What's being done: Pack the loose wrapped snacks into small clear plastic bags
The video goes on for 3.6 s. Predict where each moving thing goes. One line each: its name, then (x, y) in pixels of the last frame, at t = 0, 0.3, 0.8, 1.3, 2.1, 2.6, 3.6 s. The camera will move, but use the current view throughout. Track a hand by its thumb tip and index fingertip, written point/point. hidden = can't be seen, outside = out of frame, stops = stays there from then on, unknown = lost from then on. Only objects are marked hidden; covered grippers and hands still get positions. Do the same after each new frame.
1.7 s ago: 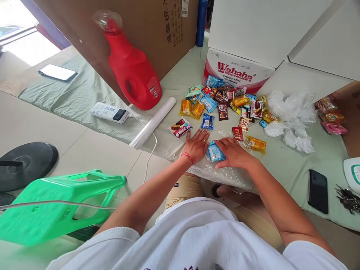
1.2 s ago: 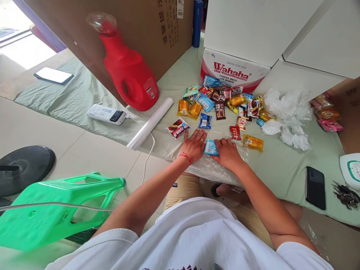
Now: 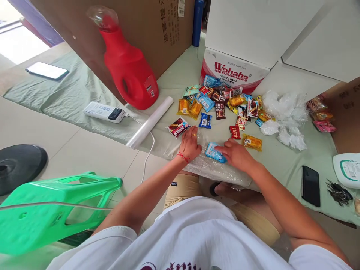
clear plastic wrap: (217, 162) (213, 161) (213, 161) (216, 162) (210, 149) (210, 150) (220, 152)
left hand: (197, 145)/(198, 129) (187, 143)/(193, 135) (207, 159)/(215, 159) (204, 158)/(213, 158) (199, 148)/(195, 137) (201, 146)/(196, 136) (217, 151)/(220, 149)
right hand: (221, 153)/(214, 149) (221, 162)/(210, 158) (222, 165)/(214, 161) (223, 177)/(216, 176) (219, 143)/(219, 143) (219, 143)/(218, 144) (229, 146)/(232, 144)

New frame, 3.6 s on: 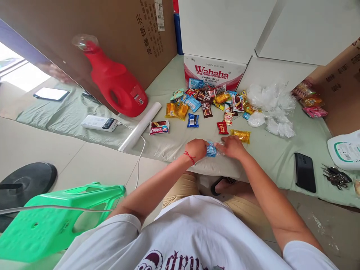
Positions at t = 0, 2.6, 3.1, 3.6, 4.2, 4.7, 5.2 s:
light blue snack packets: (211, 149) hidden (315, 117) stops
clear plastic wrap: (213, 149) hidden (315, 117) stops
clear plastic wrap: (256, 119) (256, 119) (256, 119) (256, 119) (250, 120) (249, 133) (269, 136)
left hand: (205, 147)/(209, 145) (191, 146)/(192, 146) (191, 148)/(193, 149) (191, 149)/(194, 150) (198, 150)/(202, 149) (251, 130)/(243, 129) (246, 112)/(242, 110)
right hand: (217, 141)/(221, 139) (287, 106)/(283, 104) (264, 115)/(261, 114) (265, 114)/(263, 115) (252, 118)/(252, 118) (257, 129)/(259, 129) (286, 141)/(289, 146)

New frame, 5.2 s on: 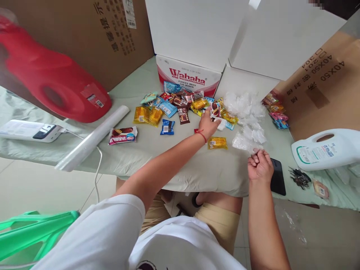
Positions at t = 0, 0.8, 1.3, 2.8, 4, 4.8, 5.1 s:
clear plastic wrap: (244, 144) (213, 171) (206, 170) (201, 174) (195, 172) (195, 168) (197, 169)
left hand: (222, 121)/(218, 118) (203, 174)/(205, 173) (198, 173)/(199, 170) (188, 175)/(182, 178) (177, 168)/(177, 159) (178, 166)/(177, 162) (179, 179)/(184, 174)
right hand: (259, 149)/(262, 154) (210, 181)/(213, 176) (216, 175)/(217, 175) (215, 171)/(218, 171) (204, 159)/(202, 158) (210, 161)/(207, 163) (188, 166)/(191, 162)

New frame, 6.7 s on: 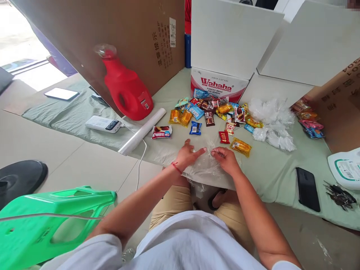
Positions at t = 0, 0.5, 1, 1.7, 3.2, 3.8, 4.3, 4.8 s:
clear plastic wrap: (207, 161) (215, 161) (218, 161) (212, 162) (212, 168) (213, 168) (210, 160) (212, 161)
dark brown snack packets: (209, 118) (209, 118) (209, 118) hidden (213, 161) (214, 163) (209, 162) (212, 164)
left hand: (204, 149)/(194, 145) (190, 140)/(188, 141) (206, 156)/(208, 151) (197, 163)/(201, 149) (193, 166)/(200, 147) (189, 185)/(199, 184) (186, 150)/(184, 148) (202, 158)/(208, 155)
right hand: (213, 152)/(212, 153) (240, 159)/(241, 164) (210, 120)/(216, 120) unknown

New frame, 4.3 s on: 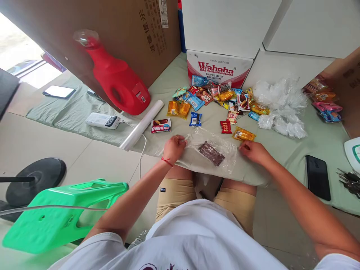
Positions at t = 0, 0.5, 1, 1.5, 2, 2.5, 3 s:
clear plastic wrap: (212, 151) (213, 152) (202, 146) (201, 151) (210, 151) (214, 161) (212, 155)
left hand: (186, 142)/(184, 140) (203, 150)/(209, 146) (204, 148)/(206, 150) unknown
right hand: (240, 146)/(242, 151) (218, 138)/(220, 138) (209, 152)/(205, 147) (209, 161)/(204, 161) (211, 161)/(204, 162) (227, 172)/(221, 161) (213, 154)/(212, 154)

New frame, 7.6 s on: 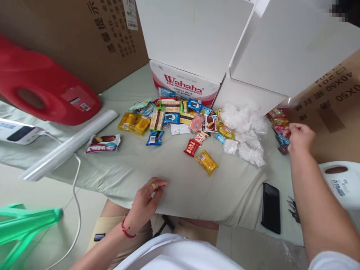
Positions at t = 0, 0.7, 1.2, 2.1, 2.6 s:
clear plastic wrap: (231, 147) (231, 150) (189, 199) (183, 206) (181, 217)
left hand: (163, 187)/(168, 186) (158, 185)/(164, 186) (193, 198)/(187, 195) (181, 203)/(181, 199) (177, 201)/(176, 198)

